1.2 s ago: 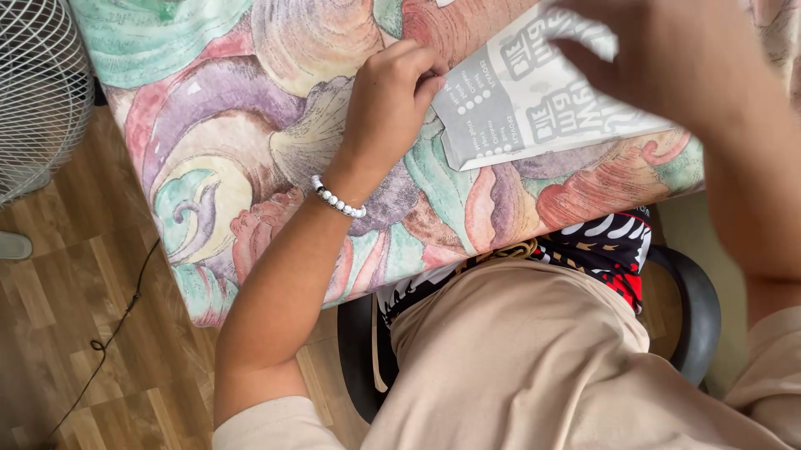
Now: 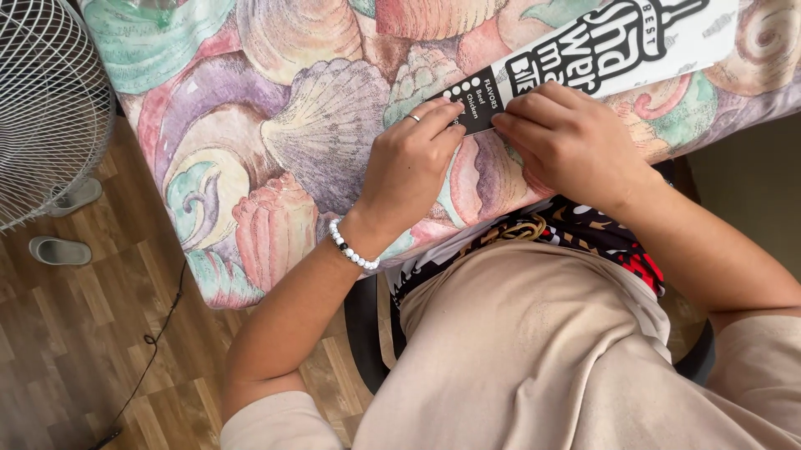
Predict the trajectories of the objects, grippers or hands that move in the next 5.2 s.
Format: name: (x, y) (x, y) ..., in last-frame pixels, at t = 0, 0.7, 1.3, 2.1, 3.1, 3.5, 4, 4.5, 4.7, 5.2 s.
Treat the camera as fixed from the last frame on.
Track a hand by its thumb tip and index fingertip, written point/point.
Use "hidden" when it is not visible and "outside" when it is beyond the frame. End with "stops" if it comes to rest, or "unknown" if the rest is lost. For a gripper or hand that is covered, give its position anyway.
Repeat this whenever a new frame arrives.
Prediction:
left hand: (454, 132)/(461, 128) (448, 131)/(459, 128) (452, 130)/(463, 129) (461, 124)/(462, 128) (459, 133)/(482, 98) (456, 131)/(476, 107) (455, 124)/(476, 107) (457, 138)/(527, 109) (467, 133)/(532, 103) (476, 117)/(510, 105)
right hand: (505, 124)/(497, 121) (520, 122)/(505, 120) (554, 111)/(550, 109) (617, 90)/(604, 89) (631, 87)/(631, 81) (560, 66)/(537, 54) (532, 40)/(584, 65) (659, 27)/(659, 31) (595, 99)/(582, 89) (643, 75)/(641, 77)

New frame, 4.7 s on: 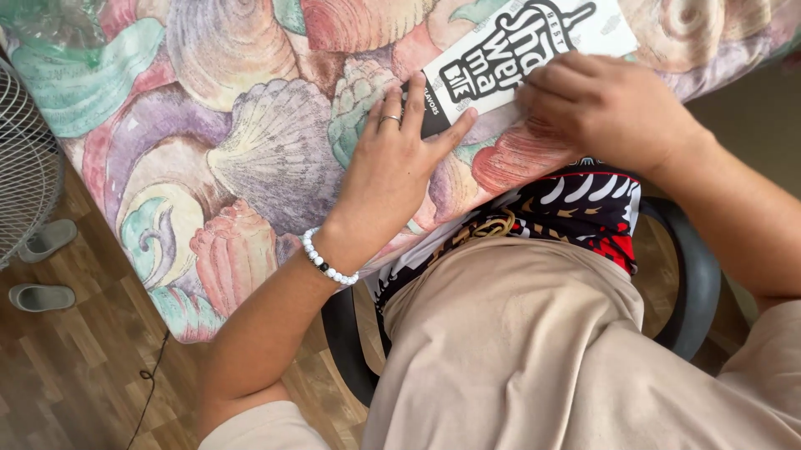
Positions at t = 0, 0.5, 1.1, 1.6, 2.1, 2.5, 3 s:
left hand: (417, 146)/(476, 110) (423, 129)/(455, 114) (424, 126)/(457, 93) (435, 128)/(460, 97) (458, 142)/(498, 94) (413, 142)/(433, 98) (429, 130)/(419, 111)
right hand: (537, 99)/(522, 90) (579, 71)/(578, 72) (588, 84)/(572, 74) (513, 40)/(493, 35) (555, 97)/(545, 83) (561, 72)/(522, 51) outside

